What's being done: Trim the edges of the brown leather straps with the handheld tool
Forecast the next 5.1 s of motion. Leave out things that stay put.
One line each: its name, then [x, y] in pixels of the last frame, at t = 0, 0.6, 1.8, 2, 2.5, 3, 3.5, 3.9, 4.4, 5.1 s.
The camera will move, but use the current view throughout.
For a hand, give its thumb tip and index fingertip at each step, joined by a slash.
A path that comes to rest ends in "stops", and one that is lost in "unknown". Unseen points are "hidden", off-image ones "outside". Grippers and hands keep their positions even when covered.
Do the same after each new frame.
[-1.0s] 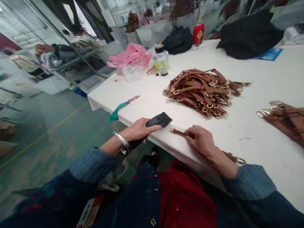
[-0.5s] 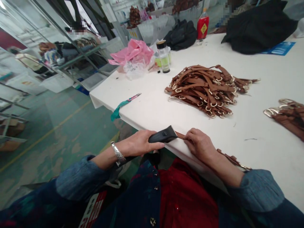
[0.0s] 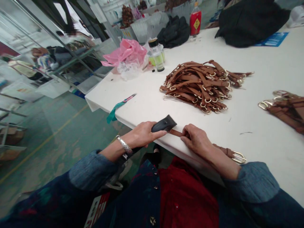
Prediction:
black handheld electric trimmer: [159, 127] [160, 133] [160, 129] [152, 133] [143, 135] [148, 135] [148, 137] [149, 137] [143, 137] [163, 134]
brown leather strap with gold buckle: [203, 143] [204, 144] [203, 142] [199, 144] [182, 138] [212, 147] [225, 152] [225, 140] [204, 145] [211, 149]
left hand: [167, 133]/[159, 135] [169, 138]/[162, 140] [169, 135]/[162, 138] [159, 140]/[153, 143] [148, 142]/[145, 144] [152, 142]/[151, 142] [151, 144]/[150, 145] [152, 144]/[152, 143] [147, 144]/[147, 143] [169, 140]/[164, 145]
right hand: [184, 138]/[185, 137] [184, 138]/[185, 137] [185, 136]/[184, 135] [185, 140]/[181, 137] [176, 158]/[177, 156] [208, 146]/[213, 127] [221, 152]/[209, 137] [213, 133]/[214, 129] [189, 140]/[185, 136] [192, 144]/[189, 140]

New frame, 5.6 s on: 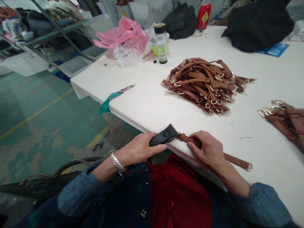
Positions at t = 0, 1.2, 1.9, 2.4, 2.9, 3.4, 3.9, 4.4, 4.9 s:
black handheld electric trimmer: [160, 139] [164, 141] [166, 135] [169, 125] [182, 135] [175, 132] [179, 129] [179, 128] [155, 134]
brown leather strap with gold buckle: [211, 150] [213, 152] [215, 153] [214, 154] [214, 154] [213, 154] [212, 153] [210, 149] outside
left hand: [166, 147]/[162, 147] [171, 150]/[167, 147] [172, 143]/[163, 147] [177, 133]/[166, 137] [190, 145]/[180, 143] [184, 141]/[173, 142] [189, 139]/[176, 139] [186, 137]/[176, 136] [162, 143]/[156, 140]
right hand: [191, 143]/[191, 139] [191, 141]/[189, 139] [191, 143]/[192, 140] [194, 144]/[197, 142] [193, 143]/[199, 143] [192, 144]/[198, 144] [192, 144]/[198, 143] [193, 143]/[197, 140] outside

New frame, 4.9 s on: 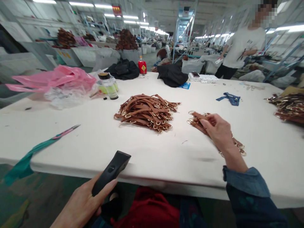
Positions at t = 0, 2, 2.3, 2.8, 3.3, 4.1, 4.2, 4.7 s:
black handheld electric trimmer: [109, 174] [98, 186] [96, 189] [109, 175] [118, 165] [123, 155] [124, 153] [119, 164]
brown leather strap with gold buckle: hidden [136, 119] [154, 154] [153, 153] [156, 153] stops
left hand: [118, 181]/[113, 181] [104, 191]/[106, 182] [103, 193]/[104, 184] [115, 181]/[115, 178] [125, 169]/[119, 175] [131, 159]/[125, 166] [132, 157]/[125, 163] [127, 169]/[121, 174]
right hand: [202, 121]/[205, 120] [153, 117]/[152, 113] [169, 152]/[170, 152] [146, 155]/[142, 154] [144, 155]/[141, 156] stops

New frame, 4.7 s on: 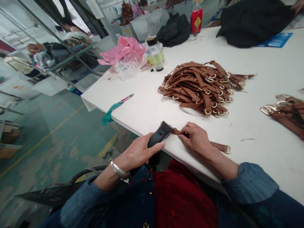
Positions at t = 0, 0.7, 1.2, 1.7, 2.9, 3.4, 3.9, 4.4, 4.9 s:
black handheld electric trimmer: [158, 136] [153, 128] [159, 134] [162, 131] [151, 133] [150, 134] [147, 137] [151, 130] [150, 133]
left hand: [164, 144]/[159, 144] [161, 135]/[155, 139] [166, 141]/[160, 143] [168, 137]/[163, 140] [157, 137]/[153, 144] [156, 139]/[154, 145] [153, 142]/[150, 149] [157, 134]/[155, 140] [155, 137]/[154, 143]
right hand: [181, 135]/[180, 135] [181, 135]/[181, 136] [180, 134]/[178, 131] [178, 135]/[178, 133] [173, 136]/[174, 135] [176, 130]/[178, 132] [174, 138]/[174, 134] [175, 136]/[174, 132] [174, 135]/[173, 134]

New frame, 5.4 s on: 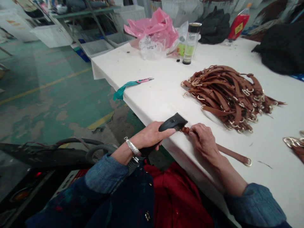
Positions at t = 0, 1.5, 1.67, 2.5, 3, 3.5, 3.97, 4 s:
black handheld electric trimmer: [169, 125] [165, 123] [173, 125] [174, 125] [169, 125] [177, 128] stops
brown leather strap with gold buckle: [213, 145] [213, 146] [217, 146] [219, 145] [218, 147] [222, 151] [224, 152] [224, 153]
left hand: [176, 131]/[169, 137] [174, 132]/[163, 131] [180, 134]/[167, 130] [182, 134]/[168, 131] [178, 134]/[165, 132] [184, 138]/[171, 134] stops
right hand: [190, 133]/[190, 135] [191, 125]/[190, 126] [191, 126]/[191, 127] [196, 123]/[195, 126] [198, 137]/[196, 133] [198, 142]/[197, 138] [199, 139]/[198, 137] [200, 138]/[198, 137]

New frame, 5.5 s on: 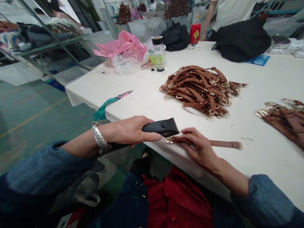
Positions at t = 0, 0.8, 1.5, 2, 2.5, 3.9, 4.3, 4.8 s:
black handheld electric trimmer: [155, 129] [170, 136] [165, 133] [170, 131] [171, 131] [176, 126] [170, 127] [209, 142]
brown leather strap with gold buckle: [204, 142] [212, 146] [209, 148] [211, 149] [208, 149] [203, 146] [206, 146] [222, 154]
left hand: [163, 139]/[152, 139] [177, 144]/[164, 144] [173, 141]/[158, 140] [182, 140]/[165, 139] [182, 141]/[165, 140] [185, 134]/[171, 137] [178, 137]/[165, 138] [226, 153]/[199, 151]
right hand: [186, 144]/[177, 139] [189, 145]/[187, 143] [187, 144]/[187, 144] [198, 148]/[195, 146] [196, 148]/[196, 146] [192, 147]/[194, 134] [208, 141]/[206, 133] [226, 153]/[223, 151]

